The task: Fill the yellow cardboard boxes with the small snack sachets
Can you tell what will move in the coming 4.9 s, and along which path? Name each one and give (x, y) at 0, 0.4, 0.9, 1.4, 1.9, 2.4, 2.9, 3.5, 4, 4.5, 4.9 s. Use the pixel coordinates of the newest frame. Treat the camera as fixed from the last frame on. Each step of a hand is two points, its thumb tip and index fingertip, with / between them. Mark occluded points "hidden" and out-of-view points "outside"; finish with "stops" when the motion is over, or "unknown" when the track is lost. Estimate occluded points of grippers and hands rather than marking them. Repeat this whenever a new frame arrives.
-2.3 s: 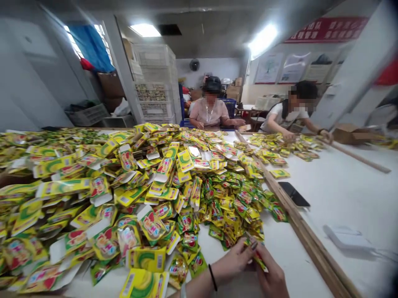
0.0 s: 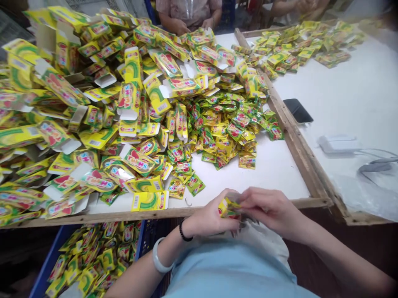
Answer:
yellow cardboard box: (229, 208) (244, 189) (345, 95) stops
yellow cardboard box: (138, 160) (138, 160) (138, 160) (138, 160) (138, 160) (130, 149) (127, 165) (210, 192) (212, 201) (308, 116) (336, 97)
bunch of snack sachets: hidden hidden (186, 185) (210, 196) (223, 178) (236, 173) (234, 171) (220, 181) (217, 196) hidden hidden
left hand: (242, 229)/(242, 202) (233, 221)/(230, 182) (185, 193)/(177, 180) (201, 202)/(209, 203) (168, 182)/(177, 171) (144, 151)/(112, 146) (141, 162)/(134, 151) (224, 204)/(223, 187) (229, 210)/(218, 168) (179, 175)/(192, 160) (184, 160)/(187, 156)
right hand: (246, 208)/(241, 212) (266, 195)/(254, 195) (194, 188)/(198, 182) (215, 199)/(207, 173) (230, 184)/(229, 183) (241, 179)/(237, 168) (236, 175)/(236, 177) (226, 184)/(217, 183) (225, 202)/(220, 198) (281, 128)/(316, 102) (233, 146)/(236, 144)

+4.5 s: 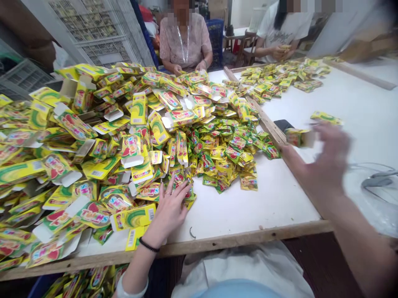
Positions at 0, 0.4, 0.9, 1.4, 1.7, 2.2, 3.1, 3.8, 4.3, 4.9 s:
yellow cardboard box: (300, 137) (320, 121) stops
yellow cardboard box: (131, 149) (131, 149) (131, 149) (130, 148) (152, 158) (206, 205) (226, 232) (248, 197) (272, 109) (272, 109)
bunch of snack sachets: hidden (232, 165) (212, 194) (231, 200) (246, 195) (229, 214) (231, 227) hidden hidden hidden
left hand: (182, 202)/(194, 185) (186, 186)/(190, 181) (216, 204)/(212, 190) (146, 155)/(107, 140) (161, 172)/(136, 148) (212, 200)/(218, 190) (240, 245)/(240, 227) (230, 235)/(229, 194) (189, 197)/(191, 189) (205, 198)/(204, 194)
right hand: (277, 152)/(303, 129) (235, 169)/(237, 167) (218, 195)/(219, 181) (241, 200)/(233, 204) (246, 197)/(236, 183) (234, 214)/(229, 209) (240, 233)/(229, 232) (269, 202)/(265, 202) (216, 183)/(210, 182) (215, 202)/(219, 190)

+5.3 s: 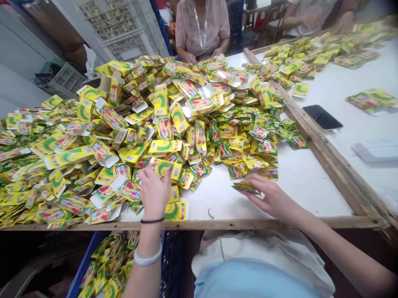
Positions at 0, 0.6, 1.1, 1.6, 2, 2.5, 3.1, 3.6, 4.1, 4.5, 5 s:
yellow cardboard box: (165, 169) (176, 168) (235, 201) (244, 220) (342, 122) (351, 100) stops
yellow cardboard box: hidden hidden (171, 155) (171, 155) (171, 155) (171, 155) (171, 155) (172, 157) (225, 200) (242, 213) (242, 217)
bunch of snack sachets: (246, 188) (267, 184) (251, 189) hidden hidden hidden hidden hidden hidden hidden hidden
bunch of snack sachets: hidden hidden hidden hidden hidden (258, 161) (237, 174) (256, 182) (261, 174) (245, 211) (246, 211)
left hand: (174, 167)/(158, 163) (190, 172)/(187, 164) (259, 222)/(248, 214) (263, 245)/(262, 212) (214, 178)/(214, 163) (209, 172)/(212, 170) (234, 183)/(239, 175) (184, 162)/(177, 146) (249, 210)/(240, 181) (254, 227)/(237, 175) (258, 238)/(240, 180)
right hand: (244, 193)/(239, 189) (265, 188)/(262, 184) (249, 198)/(241, 194) (261, 225)/(254, 231) (344, 145)/(355, 125) (266, 164)/(260, 163) (237, 182)/(240, 171) (254, 184)/(252, 182) (259, 181)/(262, 169) (254, 211)/(241, 214) (259, 210)/(251, 212)

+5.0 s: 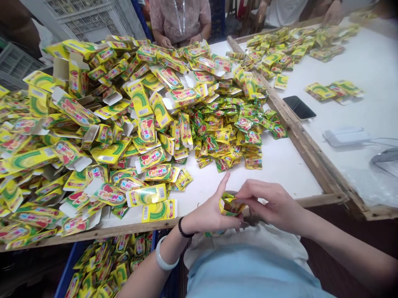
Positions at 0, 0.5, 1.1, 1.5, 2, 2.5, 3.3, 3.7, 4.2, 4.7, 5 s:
yellow cardboard box: (229, 209) (223, 225) (304, 111) (321, 101) stops
yellow cardboard box: (150, 159) (150, 159) (150, 159) (150, 159) (150, 159) (150, 159) (150, 159) (150, 159) (150, 159) (163, 161) (169, 162)
bunch of snack sachets: hidden hidden hidden hidden (218, 166) (251, 174) (244, 169) (242, 178) (230, 173) (241, 175) (248, 174)
left hand: (245, 228)/(226, 173) (246, 232)/(232, 177) (183, 167)/(191, 156) (185, 155)/(189, 153) (206, 163)/(209, 155) (223, 181)/(226, 175) (224, 168)/(223, 170) (223, 163)/(218, 167) (229, 172)/(223, 167) (182, 168)/(171, 156) (176, 172)/(155, 152)
right hand: (244, 201)/(237, 203) (239, 208)/(238, 215) (286, 151)/(286, 139) (227, 166)/(220, 165) (230, 171)/(231, 171) (261, 177)/(262, 176) (255, 172)/(250, 171) (253, 179)/(252, 178) (242, 180)/(241, 179) (240, 180)/(237, 179) (250, 176)/(243, 172)

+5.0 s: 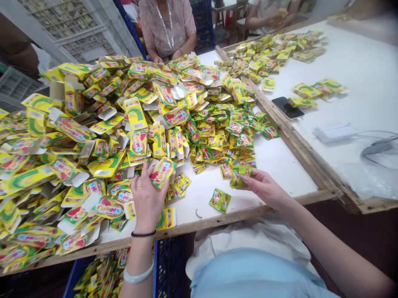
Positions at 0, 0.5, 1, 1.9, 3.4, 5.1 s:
yellow cardboard box: (160, 172) (211, 187) (223, 199) (282, 137) (282, 107) (282, 107)
yellow cardboard box: hidden (155, 157) (155, 157) (155, 157) (156, 156) (240, 212)
bunch of snack sachets: (241, 176) (232, 186) (232, 186) hidden hidden hidden
green snack sachet: (220, 200) (220, 200) (220, 200) (220, 200) (241, 178) hidden
left hand: (171, 180)/(149, 162) (219, 187)/(215, 166) (245, 208)/(237, 205) (201, 189)/(198, 173) (164, 159)/(156, 151) (246, 221)/(247, 205)
right hand: (243, 179)/(235, 175) (237, 186)/(230, 182) (237, 193)/(227, 187) (292, 151)/(297, 139) (244, 181)/(240, 175) (246, 204)/(241, 207)

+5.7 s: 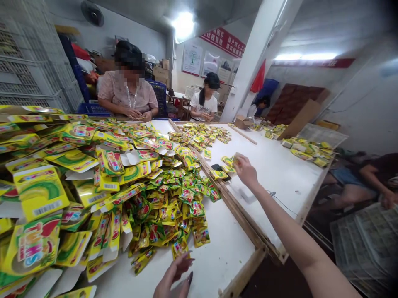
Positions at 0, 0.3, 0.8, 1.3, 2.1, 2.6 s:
bunch of snack sachets: hidden hidden hidden hidden (186, 261) (207, 236)
right hand: (233, 167)/(233, 160) (215, 177)/(218, 169) (205, 183)/(205, 177) (203, 208)/(201, 208) (196, 255)/(192, 246) (212, 234)/(210, 235)

